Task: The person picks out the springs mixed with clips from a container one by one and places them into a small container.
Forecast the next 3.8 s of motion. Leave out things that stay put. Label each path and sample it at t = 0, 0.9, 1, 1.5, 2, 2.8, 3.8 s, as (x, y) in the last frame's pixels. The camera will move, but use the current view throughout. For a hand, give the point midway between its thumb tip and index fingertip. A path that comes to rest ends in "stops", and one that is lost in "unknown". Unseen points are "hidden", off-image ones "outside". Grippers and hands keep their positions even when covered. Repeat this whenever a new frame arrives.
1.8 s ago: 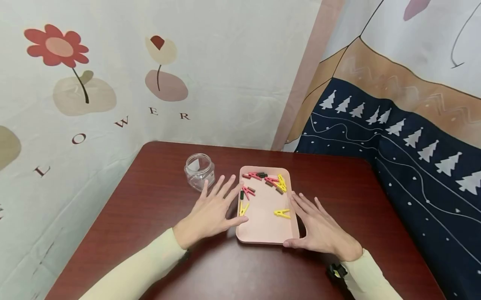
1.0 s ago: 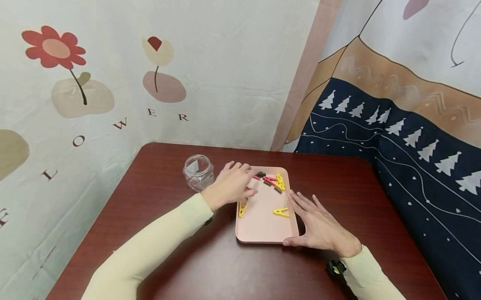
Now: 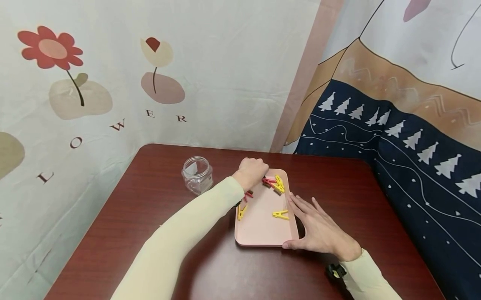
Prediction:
dark green spring: (260, 177) (261, 178) (260, 179) (259, 181) (259, 181) (247, 169) (221, 161)
left hand: (255, 175) (252, 178) (251, 179) (248, 183) (250, 182) (241, 171) (216, 163)

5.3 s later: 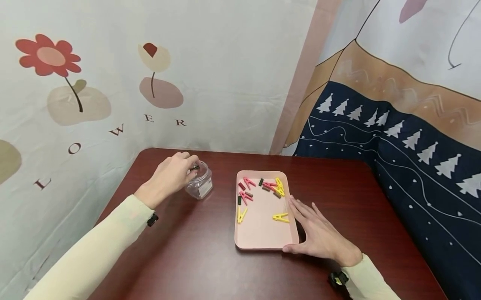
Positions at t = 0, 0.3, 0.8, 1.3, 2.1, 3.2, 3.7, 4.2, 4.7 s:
left hand: (190, 169) (189, 169) (190, 169) (197, 170) (223, 182) (235, 203) stops

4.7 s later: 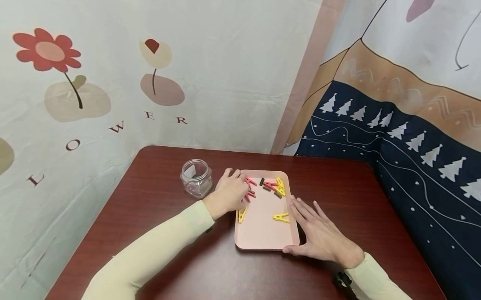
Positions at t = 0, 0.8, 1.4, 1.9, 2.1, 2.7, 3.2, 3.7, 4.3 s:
dark green spring: hidden (247, 190) (234, 175) (208, 163) (201, 163) (197, 166) hidden hidden hidden
left hand: (237, 203) (240, 192) (226, 177) (201, 166) (194, 165) (191, 167) (191, 168) (201, 170) (230, 177)

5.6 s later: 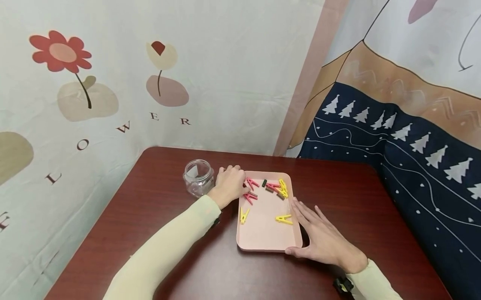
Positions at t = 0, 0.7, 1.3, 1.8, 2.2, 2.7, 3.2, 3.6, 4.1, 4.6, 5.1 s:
red spring: (244, 185) (244, 185) (244, 182) (242, 179) (236, 174) (224, 166) (210, 165) (201, 166) (201, 166) hidden hidden
left hand: (239, 189) (238, 190) (239, 184) (236, 179) (229, 174) (218, 167) (203, 165) (193, 167) stops

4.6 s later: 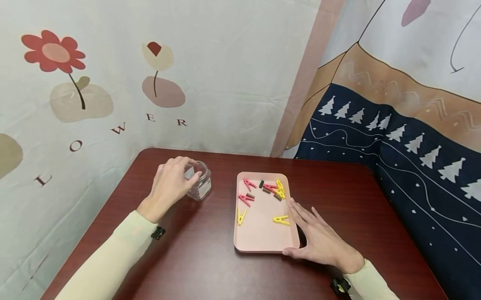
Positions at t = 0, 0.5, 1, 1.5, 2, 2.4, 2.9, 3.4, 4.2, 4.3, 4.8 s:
left hand: (189, 169) (190, 170) (194, 169) (206, 170) (223, 174) (234, 183) (245, 193) (247, 197) stops

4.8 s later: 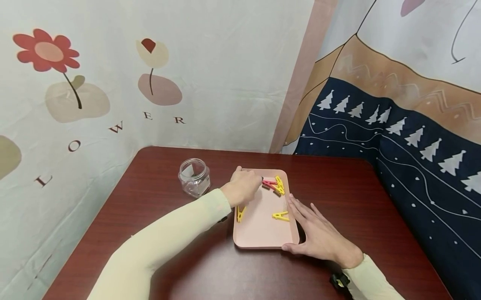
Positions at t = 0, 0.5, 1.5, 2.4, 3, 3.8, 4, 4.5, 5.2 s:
brown spring: hidden hidden (243, 173) (205, 161) (195, 165) hidden hidden hidden hidden
left hand: (249, 192) (252, 191) (238, 175) (200, 164) (189, 166) stops

